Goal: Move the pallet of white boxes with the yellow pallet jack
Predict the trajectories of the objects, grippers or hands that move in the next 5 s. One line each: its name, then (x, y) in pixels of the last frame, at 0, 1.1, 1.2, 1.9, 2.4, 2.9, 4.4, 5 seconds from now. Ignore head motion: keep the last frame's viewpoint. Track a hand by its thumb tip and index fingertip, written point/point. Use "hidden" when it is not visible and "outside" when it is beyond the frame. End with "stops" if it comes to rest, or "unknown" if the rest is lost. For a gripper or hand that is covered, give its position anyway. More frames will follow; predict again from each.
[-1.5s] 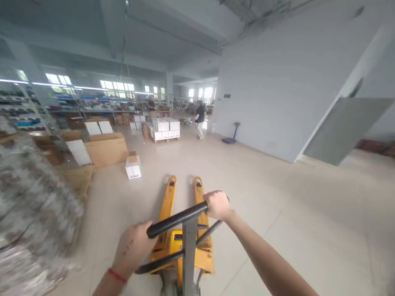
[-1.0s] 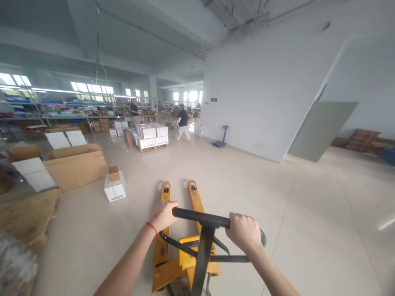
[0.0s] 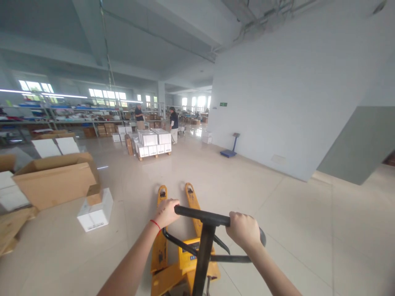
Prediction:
yellow pallet jack: (187, 248) (198, 158) (198, 156) (192, 144) (193, 138) (188, 135) (180, 130) (180, 128)
left hand: (177, 210)/(177, 211) (194, 150)/(194, 151) (194, 149)/(194, 149) (192, 139)/(192, 139) (192, 135)/(192, 136) (188, 135)/(188, 136) (176, 128)/(177, 129) (177, 128)/(177, 129)
right hand: (234, 221)/(233, 222) (216, 150)/(216, 152) (216, 149)/(215, 150) (208, 138)/(208, 139) (204, 134)/(204, 134) (194, 132)/(194, 132) (186, 128)/(186, 128) (184, 125)/(184, 127)

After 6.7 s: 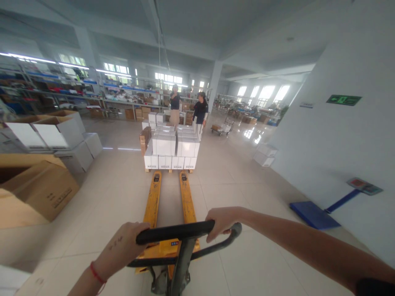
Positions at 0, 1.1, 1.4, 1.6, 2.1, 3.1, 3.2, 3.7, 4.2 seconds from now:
yellow pallet jack: (172, 234) (173, 237) (176, 234) (180, 223) (176, 206) (163, 181) (164, 180) (164, 179) (162, 173)
left hand: (143, 238)/(147, 241) (144, 242)/(147, 244) (140, 262)/(144, 265) (145, 239)/(146, 243) (147, 211)/(148, 215) (150, 180)/(151, 183) (151, 179)/(151, 182) (149, 179)/(150, 181) (151, 171)/(152, 175)
right hand: (209, 246)/(220, 236) (212, 249)/(217, 240) (223, 245)/(223, 243) (214, 216)/(213, 214) (202, 203)/(199, 197) (191, 185)/(198, 180) (191, 184)/(198, 179) (190, 179)/(193, 177) (191, 171)/(192, 171)

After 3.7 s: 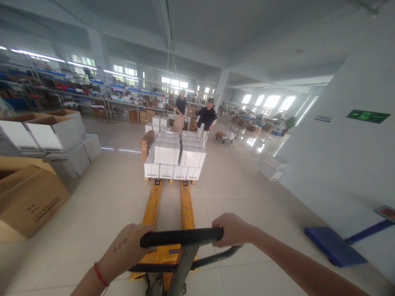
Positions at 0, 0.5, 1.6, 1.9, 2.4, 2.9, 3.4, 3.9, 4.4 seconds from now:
yellow pallet jack: (172, 243) (169, 224) (175, 176) (168, 166) (168, 154) (171, 148) (170, 140) (174, 137) (176, 135)
left hand: (147, 242)/(148, 246) (151, 223)/(152, 230) (159, 171)/(159, 175) (158, 162)/(158, 164) (159, 148)/(158, 150) (161, 139)/(160, 141) (165, 134)/(163, 136) (166, 131)/(166, 133) unknown
right hand: (216, 245)/(220, 238) (213, 223)/(215, 221) (196, 171)/(198, 172) (191, 162)/(194, 163) (187, 151)/(189, 152) unknown

